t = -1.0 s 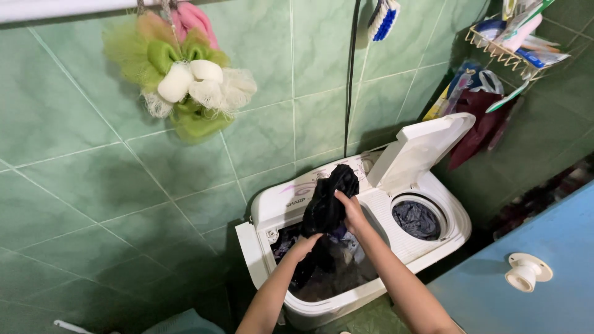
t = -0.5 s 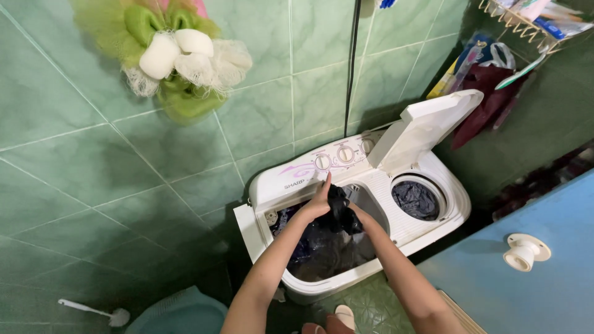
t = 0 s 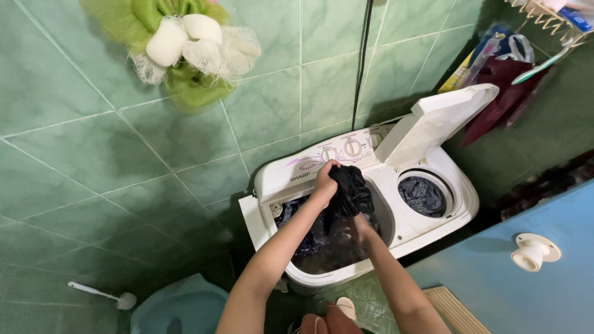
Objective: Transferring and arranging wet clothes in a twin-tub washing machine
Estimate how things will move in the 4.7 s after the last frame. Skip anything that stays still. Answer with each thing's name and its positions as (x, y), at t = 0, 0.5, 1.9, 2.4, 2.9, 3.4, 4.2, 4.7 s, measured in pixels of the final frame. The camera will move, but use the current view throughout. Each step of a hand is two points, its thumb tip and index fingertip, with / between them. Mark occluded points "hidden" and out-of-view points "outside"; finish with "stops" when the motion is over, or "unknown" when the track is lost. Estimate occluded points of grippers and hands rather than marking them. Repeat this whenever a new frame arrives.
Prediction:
wet black garment: (350, 195) (346, 189) (377, 195) (446, 177) (459, 170) (451, 171) (427, 186) (430, 185)
left hand: (340, 175)/(342, 167) (339, 168)/(337, 165) (348, 195)/(365, 181) (413, 195)/(418, 171) (451, 177)/(440, 144) (444, 172)/(428, 152) (408, 198)/(416, 187) (416, 209)/(421, 178)
right hand: (344, 200)/(338, 212) (349, 189)/(331, 191) (390, 173)/(396, 181) (477, 154)/(478, 169) (462, 147)/(458, 151) (454, 161)/(452, 156) (421, 211)/(422, 182) (428, 214)/(430, 181)

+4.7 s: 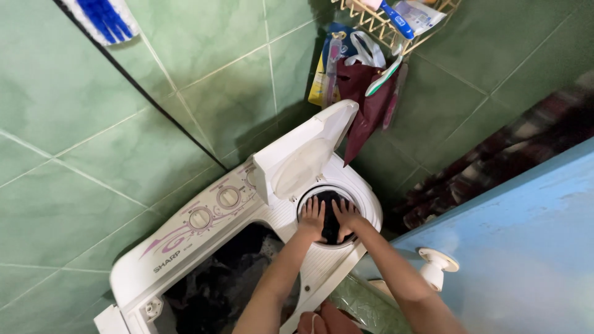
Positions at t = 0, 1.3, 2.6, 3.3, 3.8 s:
wet black garment: (329, 213) (332, 232) hidden hidden hidden
round translucent inner spinner lid: (302, 168) (303, 174) (327, 223) (324, 229) (324, 229)
left hand: (324, 240)/(323, 201) (327, 213)/(332, 201) (332, 256)/(336, 253) (299, 270)/(307, 253) (257, 292)/(264, 268)
right hand: (337, 244)/(333, 200) (329, 180)/(326, 159) (362, 246)/(358, 234) (321, 270)/(315, 242) outside/(298, 312)

